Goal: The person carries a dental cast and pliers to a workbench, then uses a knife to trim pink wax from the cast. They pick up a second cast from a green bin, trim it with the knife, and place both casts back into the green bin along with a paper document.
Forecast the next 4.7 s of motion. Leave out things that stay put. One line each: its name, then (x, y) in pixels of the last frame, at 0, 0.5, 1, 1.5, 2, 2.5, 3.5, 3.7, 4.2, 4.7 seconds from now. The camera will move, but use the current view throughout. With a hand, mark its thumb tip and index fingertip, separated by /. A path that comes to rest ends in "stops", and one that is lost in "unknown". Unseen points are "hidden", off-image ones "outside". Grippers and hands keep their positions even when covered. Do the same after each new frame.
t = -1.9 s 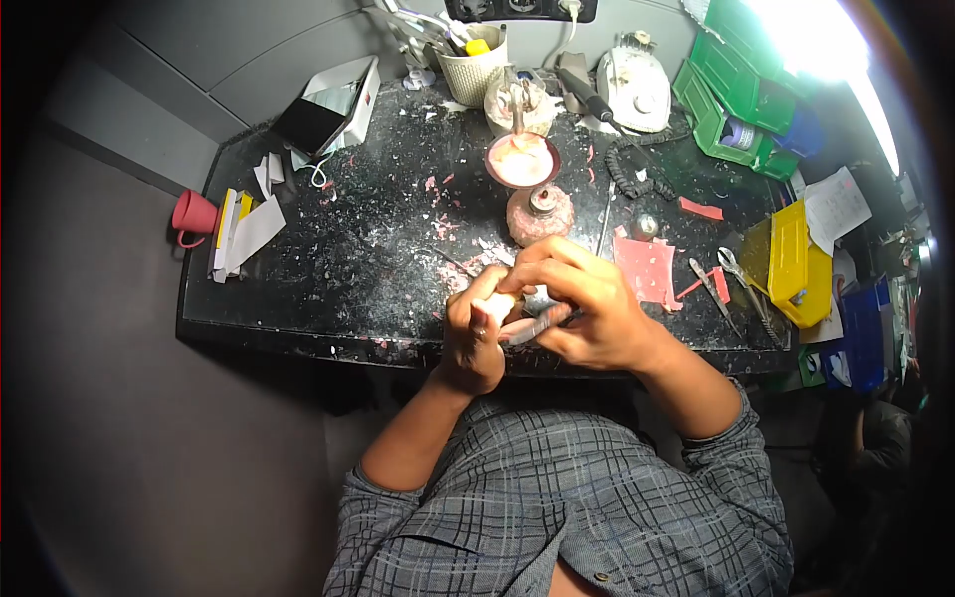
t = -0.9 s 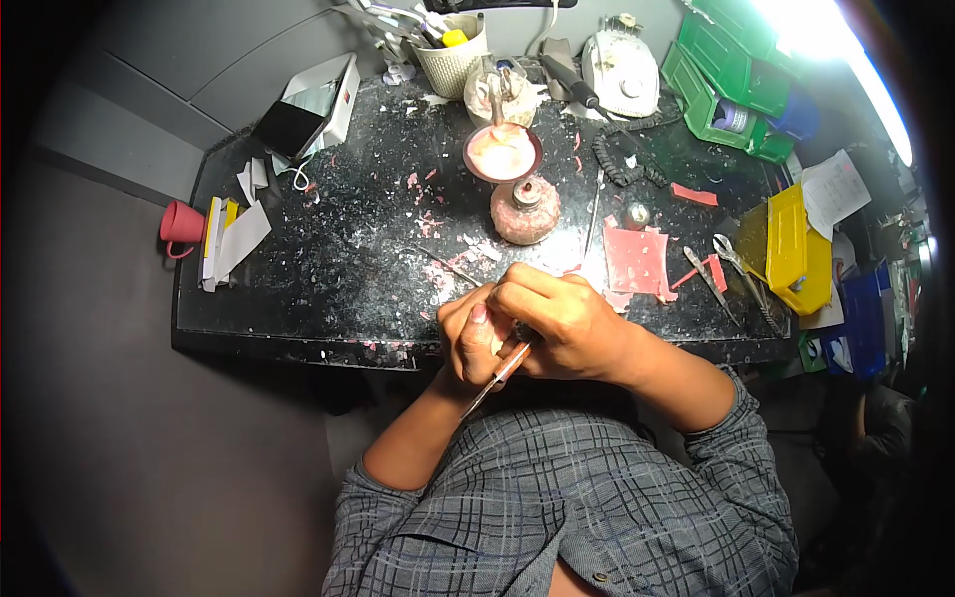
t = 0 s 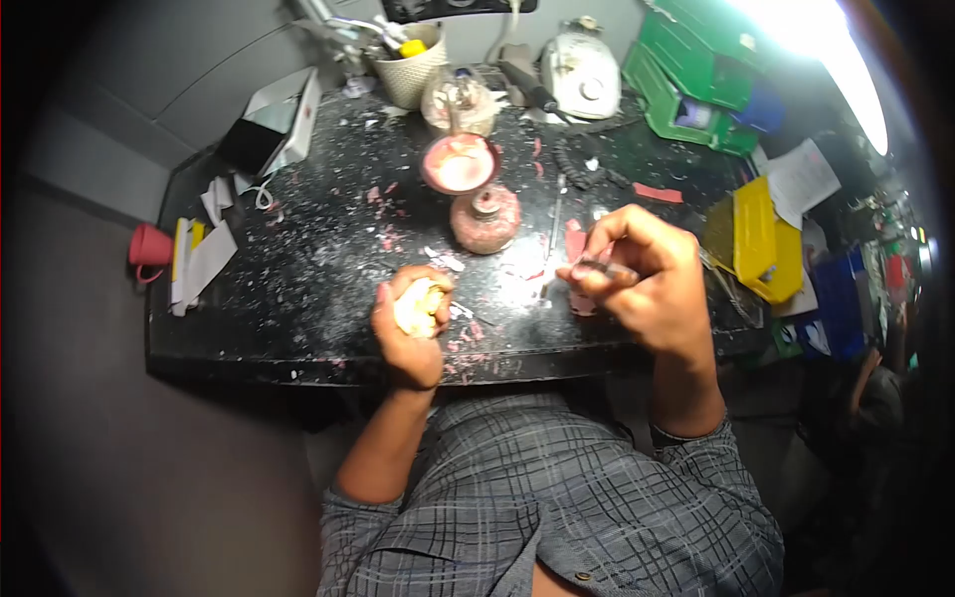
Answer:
wooden-handled wax knife: (600, 270) (598, 272) (565, 354) (658, 305) (719, 295) (742, 277) (726, 285) (728, 283) (722, 280) (720, 286)
yellow horseshoe-shaped dental cast: (419, 307) (419, 311) (510, 357) (574, 312) (589, 283) (615, 203) (692, 101) (704, 103) (710, 81) hidden
left hand: (370, 281)/(439, 277) (375, 286)/(447, 280) (519, 320)/(556, 279) (604, 339)/(605, 303) (619, 307)/(622, 285) (656, 225)/(656, 208) (731, 97)/(727, 112) (739, 99)/(735, 114) (746, 84)/(736, 84) (762, 40)/(754, 23)
right hand: (574, 275)/(593, 256) (603, 294)/(619, 279) (571, 379)/(567, 344) (634, 330)/(642, 316) (691, 307)/(697, 313) (730, 287)/(725, 265) (718, 306)/(718, 280) (719, 305)/(718, 278) (712, 302)/(710, 281) (711, 303)/(707, 284)

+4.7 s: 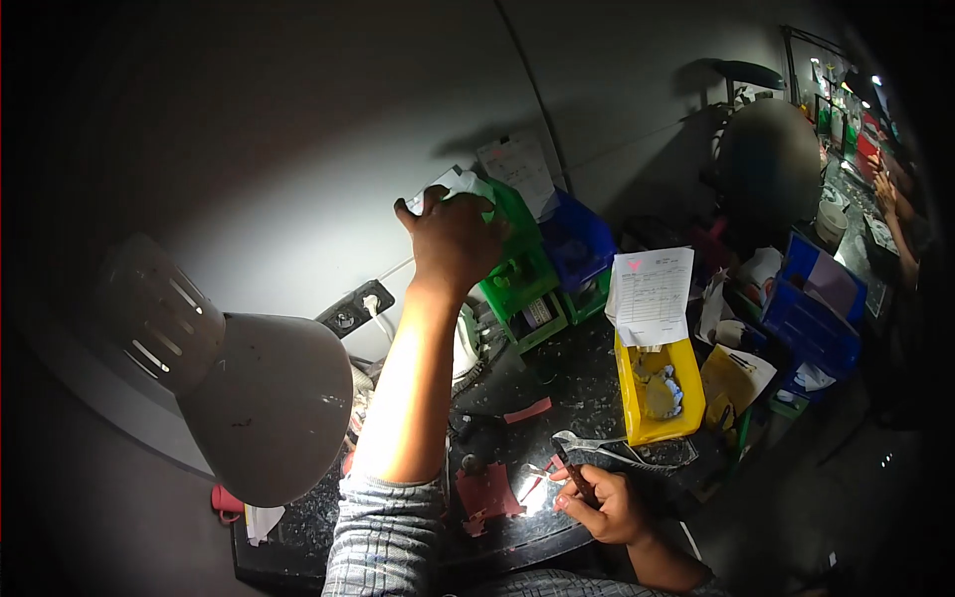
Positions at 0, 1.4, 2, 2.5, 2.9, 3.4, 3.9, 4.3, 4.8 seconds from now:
wooden-handled wax knife: (576, 476) (572, 474) (572, 476) (575, 480) (567, 477) (391, 524) (384, 503) (712, 357) hidden
pale dental cast with teeth: hidden (413, 173) (447, 179) (471, 184) (466, 485) (375, 521) (347, 497) (337, 504) (388, 521)
yellow bin with paper slip: (658, 390) (658, 390) (658, 390) (658, 390) (658, 390) (658, 390) (658, 390) (657, 378) (630, 216)
left hand: (495, 218)/(484, 205) (404, 190)/(398, 181) (472, 216)/(472, 202) (468, 187)/(454, 175) (463, 475)/(450, 461) (379, 519)/(363, 501) (334, 501)/(330, 467) (322, 502)/(322, 475) (370, 509)/(388, 505)
right hand: (562, 498)/(559, 482) (563, 500)/(557, 479) (564, 502)/(558, 484) (563, 501)/(557, 480) (551, 501)/(547, 482) (397, 525)/(389, 505) (389, 502)/(386, 472) (694, 373)/(709, 375) (667, 192)/(691, 186)

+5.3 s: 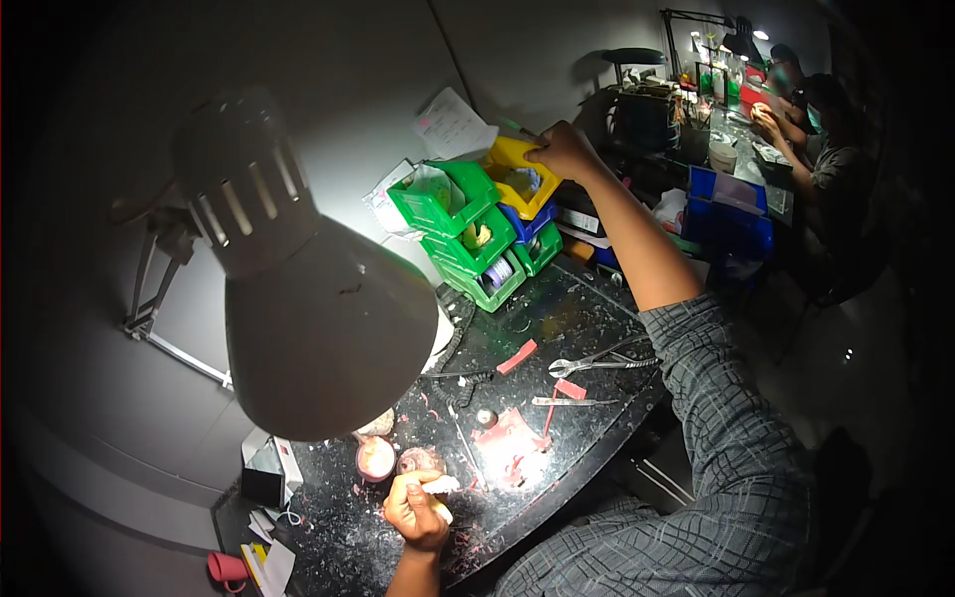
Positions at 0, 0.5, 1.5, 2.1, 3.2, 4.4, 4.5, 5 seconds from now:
wooden-handled wax knife: hidden hidden (469, 441) (467, 445) (487, 390) (479, 342) (477, 341) (476, 327)
pale dental cast with teeth: (439, 493) (464, 462) (472, 451) (474, 453) (464, 443) hidden hidden hidden
left hand: (409, 478)/(429, 472) (432, 443)/(462, 442) (442, 437)/(478, 445) (445, 436)/(478, 445) (432, 431)/(472, 438) (456, 186)/(462, 156) (455, 192)/(457, 164) (414, 200)/(413, 198)
right hand: (527, 153)/(541, 146) (522, 181)/(525, 199) (473, 456)/(464, 437) (477, 460)/(469, 440) (470, 428)/(470, 418) (486, 352)/(494, 343) (488, 350)/(497, 342) (496, 335)/(500, 328)

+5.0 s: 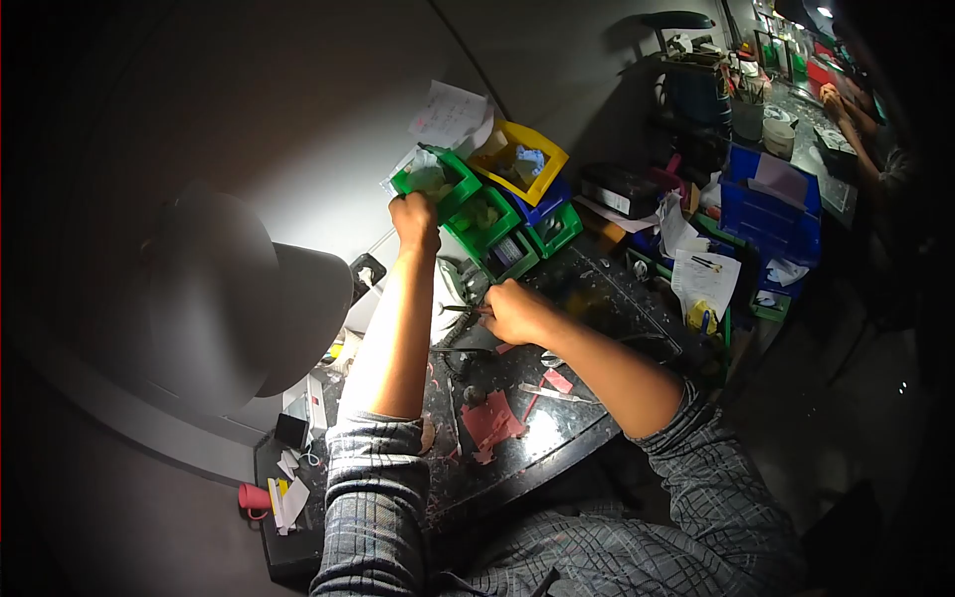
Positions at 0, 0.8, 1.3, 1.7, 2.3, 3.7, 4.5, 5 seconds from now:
wooden-handled wax knife: (472, 309) (507, 234) (503, 250) (504, 253) (491, 276) hidden hidden (547, 313)
yellow horseshoe-shaped dental cast: (485, 218) (481, 215) (478, 213) (478, 219) (453, 220) (390, 248) hidden hidden
pale dental cast with teeth: hidden hidden (441, 192) (443, 197) (412, 199) (346, 233) (392, 343) (436, 428)
green bin with plastic bag: (436, 181) (444, 183) (440, 187) (442, 191) (412, 194) (345, 220) (404, 330) (433, 417)
green bin with paper documents: (480, 222) (483, 218) (483, 219) (481, 225) (456, 226) (395, 250) (465, 362) (479, 430)
left hand: (416, 187)/(421, 183) (463, 197)/(418, 196) (452, 221)/(421, 210) (441, 221)/(423, 207) (417, 223)/(403, 210) (360, 254)/(348, 242) (419, 379)/(397, 353) (440, 451)/(412, 431)
right hand: (490, 318)/(498, 311) (497, 251)/(489, 246) (489, 261)/(485, 255) (498, 262)/(488, 256) (513, 282)/(497, 268) (474, 226)/(473, 226) (521, 326)/(522, 314) (530, 322)/(541, 324)

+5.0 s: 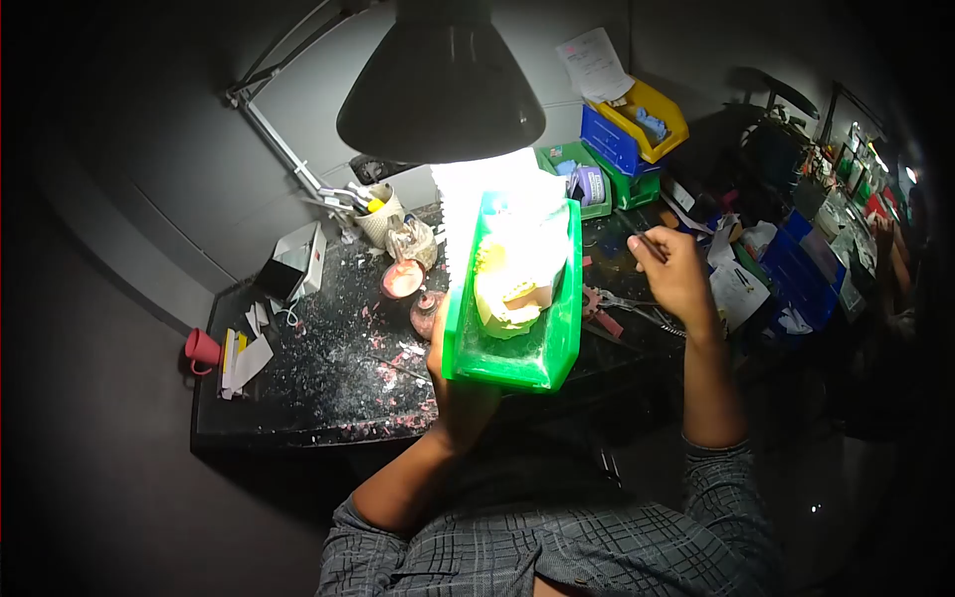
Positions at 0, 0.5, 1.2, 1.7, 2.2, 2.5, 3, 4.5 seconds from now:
wooden-handled wax knife: (646, 243) (506, 385) (472, 395) hidden hidden hidden (588, 361) (466, 361)
yellow horseshoe-shaped dental cast: hidden hidden hidden hidden (463, 370) (466, 369) (478, 373) (450, 389)
pale dental cast with teeth: (509, 306) (517, 335) (514, 410) (527, 410) (715, 351) (678, 309) hidden (659, 313)
green bin with plastic bag: (515, 291) (513, 333) (488, 347) (479, 351) (666, 303) (662, 281) (624, 279) (624, 279)
green bin with paper documents: (532, 325) (522, 410) (506, 427) (493, 439) (454, 381) (455, 382) (482, 380) (452, 394)
left hand: (501, 333)/(481, 301) (502, 368)/(462, 322) (478, 386)/(436, 337) (473, 388)/(418, 345) (421, 377)/(394, 361) (415, 373)/(403, 350) (439, 378)/(434, 346) (415, 386)/(384, 354)
right hand: (630, 243)/(635, 251) (528, 361)/(517, 320) (501, 398)/(476, 347) (524, 357)/(531, 276) (714, 300)/(700, 247) (690, 271)/(677, 242) (555, 339)/(563, 287) (463, 388)/(465, 361)

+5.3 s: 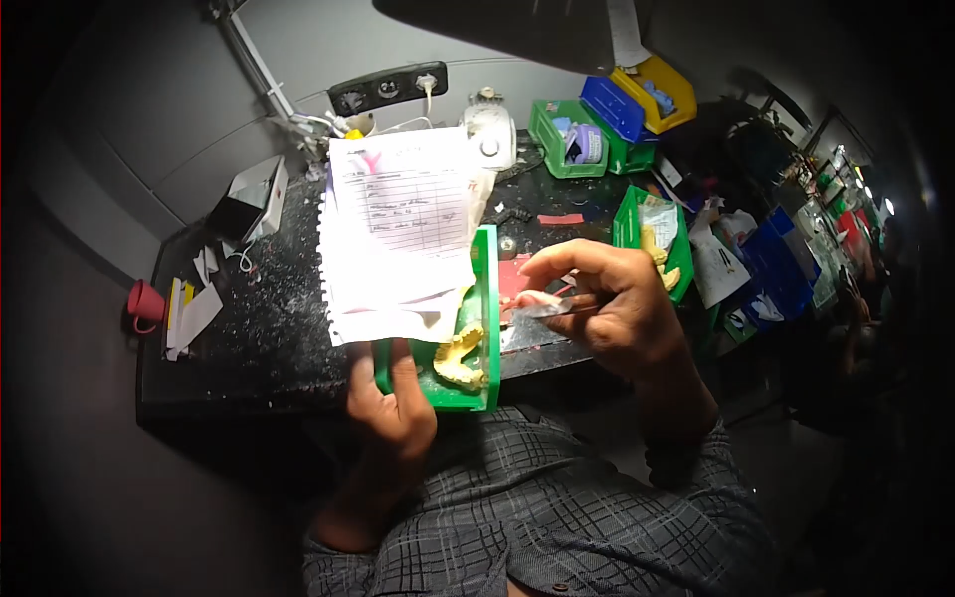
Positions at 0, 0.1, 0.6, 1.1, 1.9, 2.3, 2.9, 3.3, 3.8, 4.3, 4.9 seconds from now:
wooden-handled wax knife: (558, 306) (643, 266) (686, 282) (459, 363) (295, 374) (590, 238) (539, 244) (541, 292) (583, 145) (590, 120) (635, 112)
pale dental cast with teeth: (668, 278) (668, 276) (664, 269) (408, 345) hidden hidden hidden hidden hidden hidden hidden
green bin with plastic bag: (655, 242) (655, 242) (655, 245) (367, 340) (271, 332) (265, 334) (264, 336) (264, 335) (266, 335) (256, 338) (254, 340)
green bin with paper documents: (445, 340) (438, 336) (308, 357) (300, 382) (314, 349) (328, 352) (328, 351) (329, 351) (331, 349) (324, 345) (320, 349)
purple wire spool: (583, 143) (583, 143) (583, 143) (583, 143) (583, 143) (583, 143) (583, 143) (583, 143) (583, 143) (583, 140) (605, 107)
small pink wax denture: (534, 300) (579, 270) (577, 270) (577, 270) (577, 270) (577, 268) (502, 287) stops
left hand: (402, 342)/(381, 312) (390, 344)/(376, 319) (277, 381)/(264, 367) (306, 374)/(283, 358) (314, 376)/(302, 362) (312, 377)/(296, 365) (308, 381)/(291, 366) (309, 381)/(290, 366) (309, 378)/(291, 364) (304, 376)/(286, 364) (303, 380)/(286, 372)
right hand: (537, 299)/(540, 268) (611, 256)/(619, 238) (676, 265)/(682, 290) (451, 349)/(461, 346) (345, 367)/(349, 342) (581, 252)/(593, 246) (535, 254)/(546, 257) (544, 302)/(551, 295) (582, 153)/(602, 116) (586, 130)/(600, 119) (618, 105)/(625, 111)

